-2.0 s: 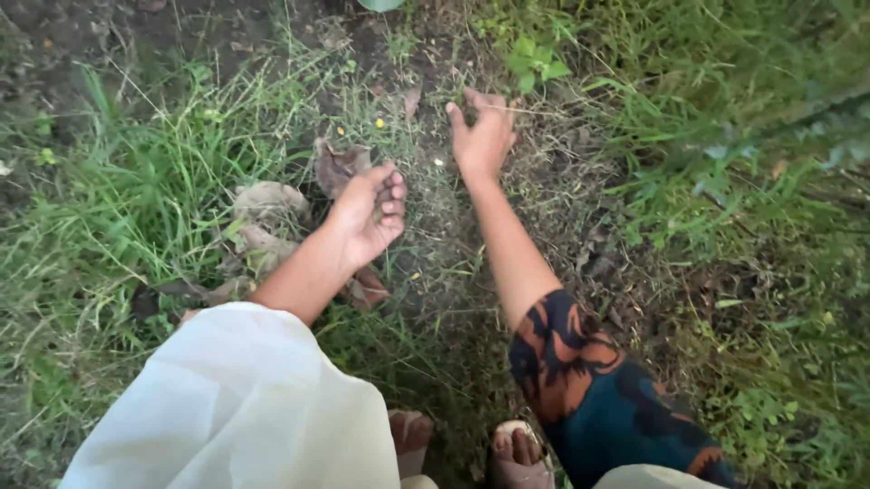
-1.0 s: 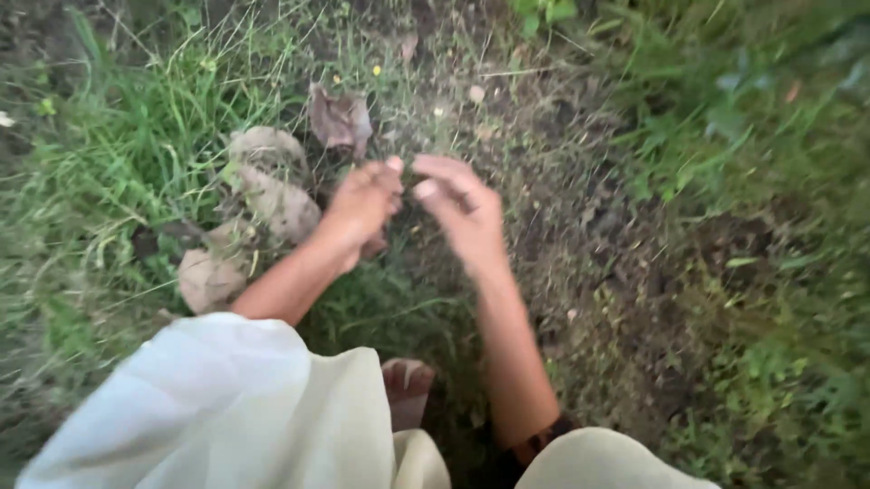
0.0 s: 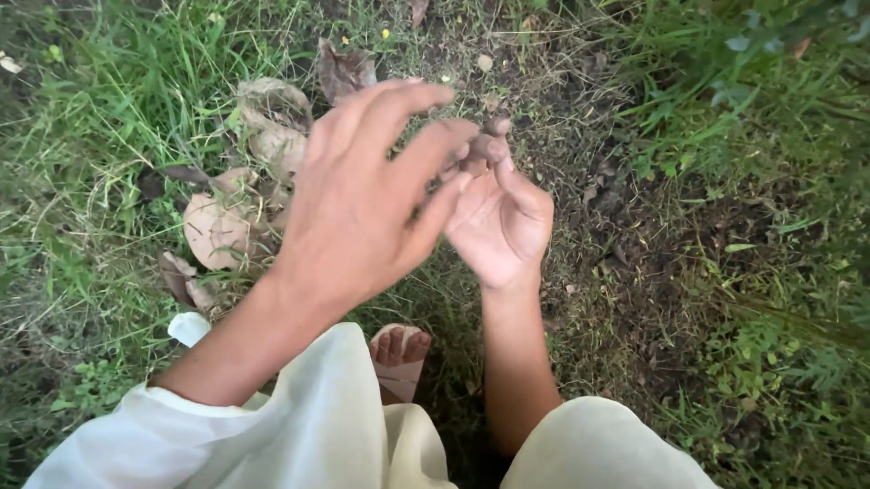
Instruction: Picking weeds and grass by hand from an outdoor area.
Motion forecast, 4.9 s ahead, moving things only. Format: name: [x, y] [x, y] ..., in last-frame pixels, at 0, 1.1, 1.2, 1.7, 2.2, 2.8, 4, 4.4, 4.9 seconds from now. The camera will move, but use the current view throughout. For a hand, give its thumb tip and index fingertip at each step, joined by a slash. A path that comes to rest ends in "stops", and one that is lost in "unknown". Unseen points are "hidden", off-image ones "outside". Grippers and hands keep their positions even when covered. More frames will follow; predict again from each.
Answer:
thin grass stem: hidden hidden hidden hidden hidden hidden [553, 40] [434, 127] [407, 178]
left hand: [454, 182]/[454, 130] [484, 185]/[485, 153] [484, 185]/[485, 152] [475, 186]/[474, 141] [352, 78]/[386, 89] [408, 80]/[434, 104] [417, 101]/[435, 117] [404, 114]/[429, 126] [383, 110]/[383, 130]
right hand: [506, 172]/[507, 142] [499, 190]/[496, 156] [498, 189]/[496, 155] [492, 179]/[478, 150] [518, 140]/[491, 113] [510, 62]/[535, 43] [555, 45]/[542, 66] [445, 126]/[434, 117] [428, 172]/[436, 141]

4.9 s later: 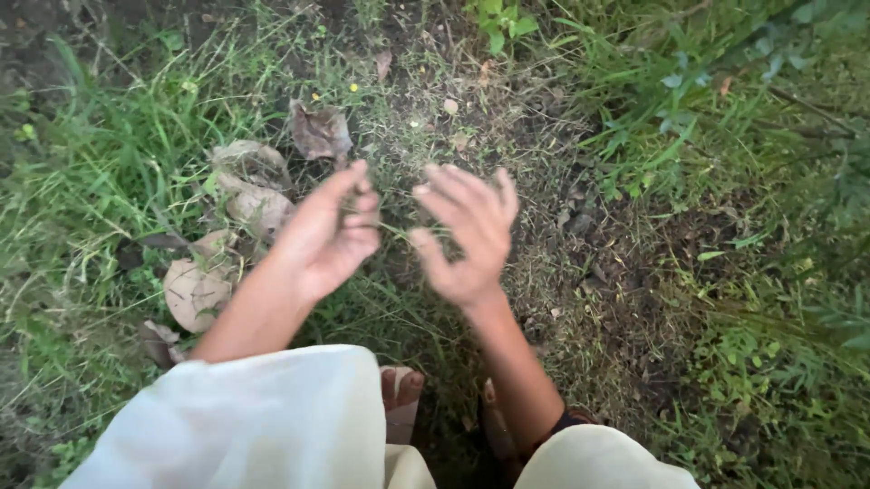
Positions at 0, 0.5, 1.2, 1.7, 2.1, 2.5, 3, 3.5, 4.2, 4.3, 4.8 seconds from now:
broad-leaved green weed: [503, 20] [503, 20] [503, 20] [503, 20] [503, 20] [503, 20] [503, 20] outside outside [409, 28] [207, 187]
small green sprig: hidden hidden hidden [501, 78] [439, 166] [317, 186] hidden hidden hidden hidden hidden
left hand: [357, 167]/[359, 185] [275, 149]/[243, 131] [382, 139]/[383, 140] [404, 160]/[408, 162] [420, 200]/[404, 168] [326, 194]/[335, 188] [361, 163]/[363, 157] [363, 149]/[368, 142] [378, 175]/[379, 165] [379, 181]/[380, 171] [370, 181]/[367, 169]
right hand: [403, 222]/[408, 193] [488, 100]/[487, 89] [499, 43]/[498, 42] [497, 77]/[492, 89] [422, 185]/[414, 172] [401, 186]/[399, 175] [486, 37]/[500, 25] outside [439, 51]/[427, 54] [414, 80]/[400, 80] [250, 241]/[258, 222]

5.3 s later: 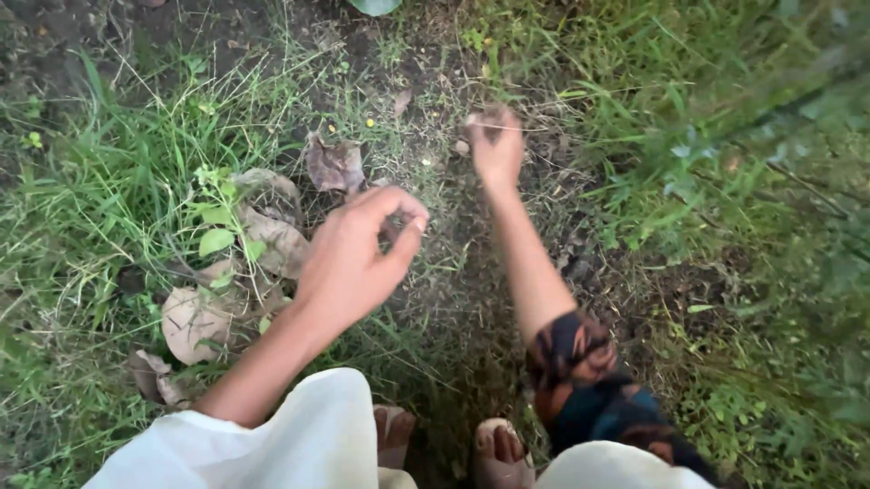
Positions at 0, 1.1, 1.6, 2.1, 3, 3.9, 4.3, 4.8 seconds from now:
small green grass tuft: hidden [423, 190] [237, 229] hidden hidden hidden hidden hidden
few grass blades: hidden hidden hidden hidden [518, 23] [504, 72] [332, 185] hidden
left hand: [411, 228]/[413, 216] [422, 235]/[404, 204] [280, 215]/[294, 218] [384, 250]/[373, 173] [444, 171]/[445, 169] [442, 178]/[443, 165] [441, 177]/[438, 177] [413, 203]/[415, 174]
right hand: [470, 117]/[487, 107] [437, 206]/[426, 202] [354, 294]/[352, 274] [458, 181]/[454, 180] [511, 14]/[523, 15] [503, 68]/[509, 63] [365, 185]/[337, 177] [278, 303]/[294, 239]

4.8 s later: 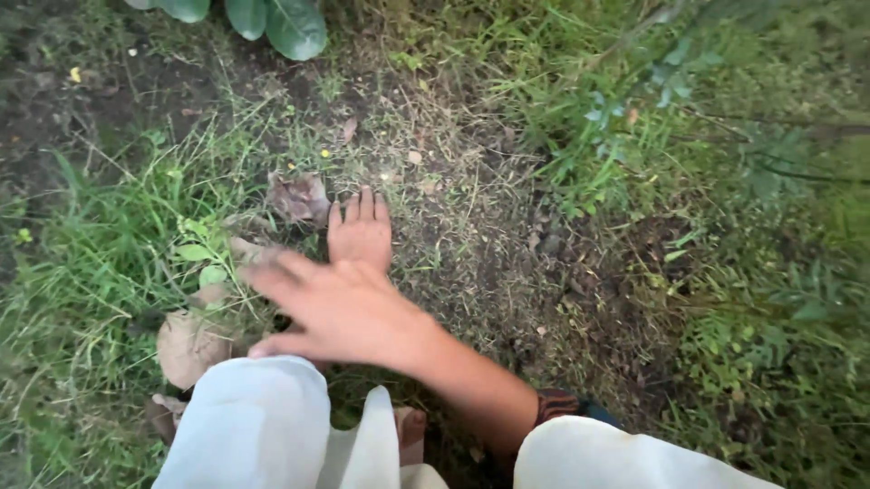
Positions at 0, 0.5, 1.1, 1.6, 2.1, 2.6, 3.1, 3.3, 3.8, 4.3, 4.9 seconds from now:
bunch of long green grass: hidden hidden hidden [498, 27] [498, 45] [494, 52] [514, 95] [524, 105] [244, 203] [209, 263] hidden
left hand: [376, 223]/[373, 196] [394, 205]/[397, 205] [395, 199]/[399, 201] [389, 202]/[392, 194] [386, 205]/[393, 195] [391, 205]/[397, 198] [399, 216]/[400, 209] [393, 217]/[396, 214] [382, 227]/[381, 216] [379, 228]/[375, 198] [378, 234]/[377, 217]
right hand: [253, 330]/[257, 274] [426, 114]/[462, 77] [472, 37]/[529, 5] [471, 41]/[508, 4] [495, 39]/[499, 33] [499, 46]/[502, 47] [511, 96]/[511, 89] [522, 112]/[514, 104] [222, 196]/[205, 184] [185, 249]/[191, 282] [216, 303]/[221, 217]

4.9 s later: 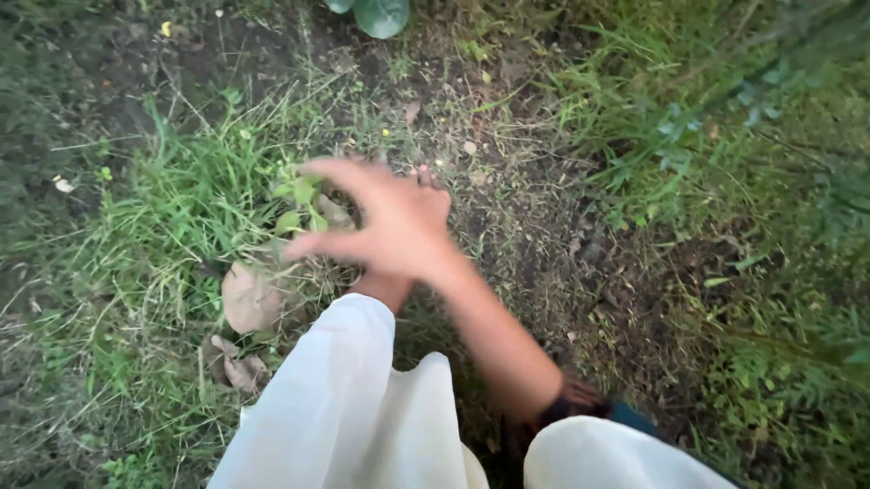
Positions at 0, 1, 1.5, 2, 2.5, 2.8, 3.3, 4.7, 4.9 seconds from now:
clump of dry grass: hidden hidden [481, 32] [483, 70] [351, 139] [304, 217] hidden hidden hidden
wisp of pale grass: hidden hidden hidden hidden hidden hidden hidden [368, 124] [314, 192]
left hand: [431, 211]/[431, 195] [458, 181]/[457, 180] [450, 178]/[455, 176] [451, 186]/[457, 179] [445, 176]/[438, 172] [421, 201]/[423, 188] [453, 178]/[454, 177] [457, 173]/[457, 143] [442, 194]/[438, 166]
right hand: [302, 245]/[312, 167] [455, 42]/[446, 11] [474, 51]/[479, 42] [484, 99]/[484, 88] [395, 171]/[380, 159] [323, 231]/[308, 182] [436, 103]/[426, 73] [387, 133]/[376, 129] [320, 196]/[316, 190]

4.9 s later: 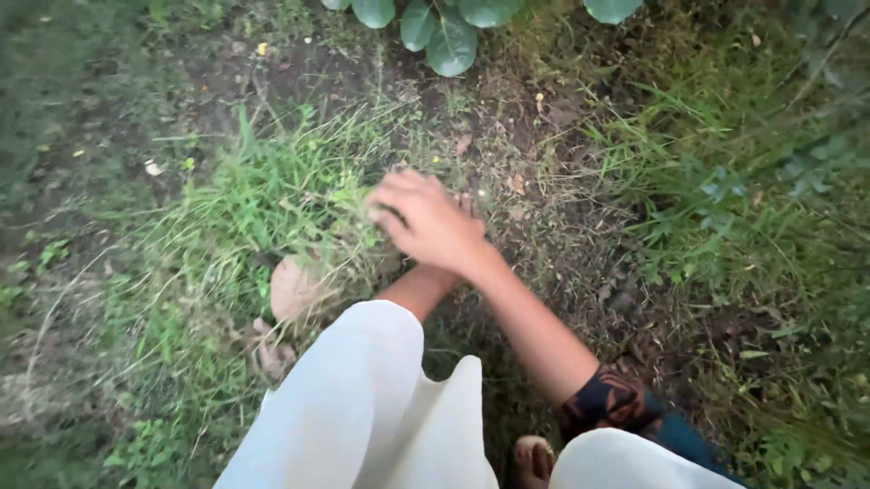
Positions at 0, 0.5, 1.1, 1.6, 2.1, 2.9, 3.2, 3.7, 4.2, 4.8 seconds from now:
left hand: [481, 227]/[480, 200] [507, 255]/[496, 218] [546, 317]/[543, 310] [495, 308]/[497, 301] [493, 297]/[491, 285] [485, 292]/[480, 274] [485, 295]/[482, 276] [480, 257]/[502, 213] [507, 258]/[513, 222] [509, 262]/[519, 228]
right hand: [372, 215]/[369, 209] [391, 269]/[379, 253] [529, 223]/[533, 188] [642, 247]/[634, 220] [725, 266]/[704, 232] [651, 275]/[644, 232] [621, 259]/[631, 240] [590, 291]/[595, 258] [563, 244]/[545, 219] [558, 281]/[541, 263]

